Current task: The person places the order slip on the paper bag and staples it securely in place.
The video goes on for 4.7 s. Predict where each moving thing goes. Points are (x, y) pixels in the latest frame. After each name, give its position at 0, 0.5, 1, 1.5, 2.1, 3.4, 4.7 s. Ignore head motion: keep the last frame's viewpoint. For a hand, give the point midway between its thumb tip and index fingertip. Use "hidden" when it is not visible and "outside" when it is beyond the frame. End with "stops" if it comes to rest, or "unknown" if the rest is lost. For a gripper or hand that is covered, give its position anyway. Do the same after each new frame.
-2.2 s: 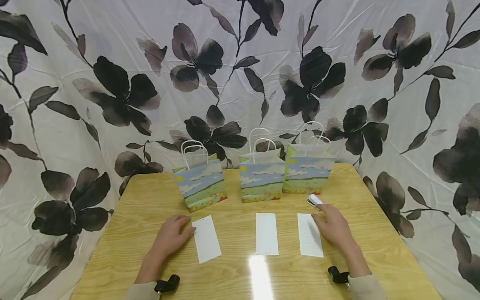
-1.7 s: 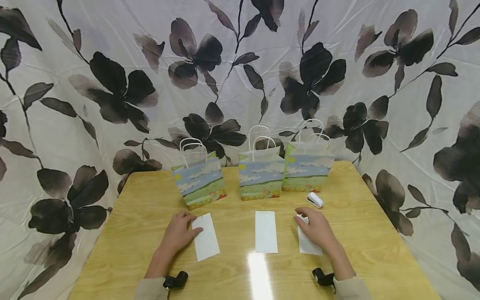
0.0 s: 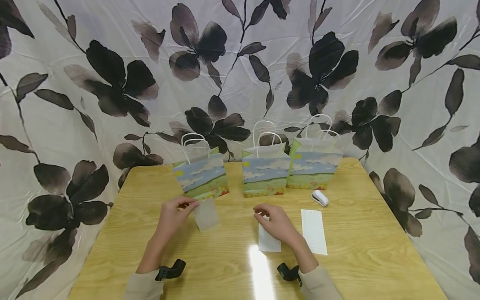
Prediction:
white paper order slip: (205, 214) (197, 201) (198, 184) (199, 178) (202, 178) stops
left hand: (193, 203) (185, 188) (183, 175) (185, 168) stops
right hand: (246, 212) (240, 211) (237, 207) (232, 205) (221, 193) (201, 161) (202, 159)

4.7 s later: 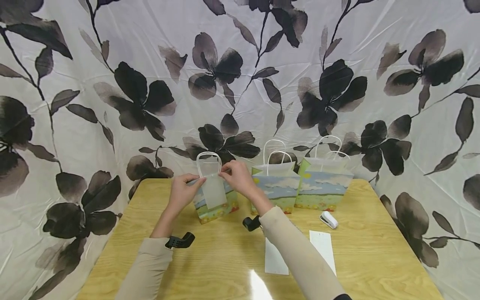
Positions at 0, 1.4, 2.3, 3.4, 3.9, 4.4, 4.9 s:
small white stapler: (329, 219) (329, 219) (328, 218) (330, 216) (327, 215) (304, 219) (279, 213)
right hand: (213, 173) (266, 193) (312, 203) (319, 213) (316, 212) (293, 216) (272, 212)

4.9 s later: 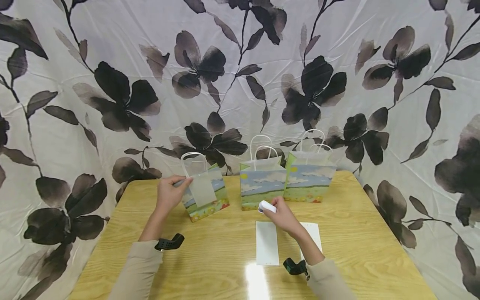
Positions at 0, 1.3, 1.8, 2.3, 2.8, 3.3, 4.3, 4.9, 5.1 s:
small white stapler: (267, 208) (221, 184) (210, 176) (205, 171) (198, 169) stops
right hand: (260, 207) (207, 184) (198, 177) (195, 173) (191, 172) (191, 174) (189, 176) (193, 178) (193, 177)

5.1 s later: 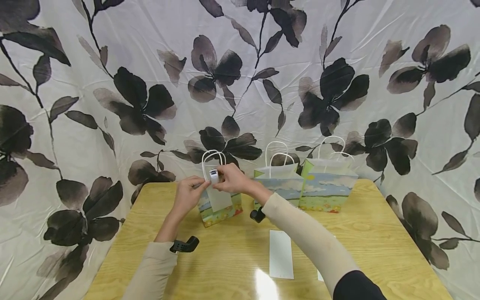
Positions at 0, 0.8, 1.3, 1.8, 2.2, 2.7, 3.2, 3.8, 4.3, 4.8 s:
small white stapler: (214, 177) (213, 176) (228, 169) (263, 171) (292, 183) (322, 203) (343, 217) (354, 226) (360, 232) (359, 234)
left hand: (204, 181) (203, 181) (202, 181) (201, 180) (197, 187) (188, 200) (192, 229) (206, 240) (214, 243) (224, 241)
right hand: (207, 182) (204, 181) (216, 172) (249, 172) (278, 181) (307, 200) (326, 214) (339, 221) (347, 228) (347, 230)

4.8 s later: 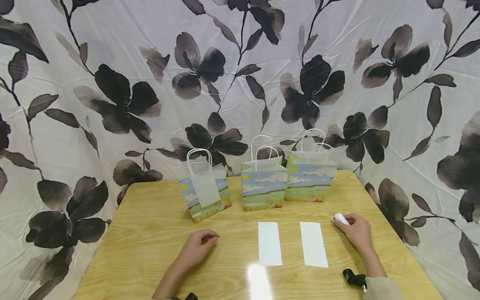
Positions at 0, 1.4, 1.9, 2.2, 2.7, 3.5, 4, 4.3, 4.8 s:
white paper order slip: (269, 243) (269, 243) (270, 242) (270, 242) (266, 244) (270, 238) (265, 253) (270, 255) (266, 253)
left hand: (213, 235) (253, 220) (255, 224) (255, 224) (253, 222) (247, 220) (244, 218) (246, 230) (243, 236)
right hand: (329, 218) (325, 213) (298, 209) (286, 208) (281, 212) (282, 213) (281, 213) stops

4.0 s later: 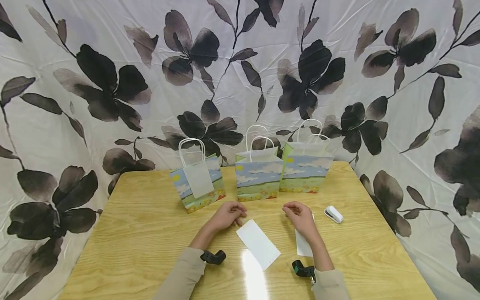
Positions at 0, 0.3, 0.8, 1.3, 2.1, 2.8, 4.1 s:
white paper order slip: (258, 244) (263, 246) (260, 244) (255, 228) (253, 198) (256, 178) (258, 176)
left hand: (238, 210) (239, 222) (237, 228) (233, 211) (237, 188) (241, 167) (243, 161)
right hand: (276, 206) (276, 205) (273, 207) (274, 205) (273, 194) (273, 174) (265, 159)

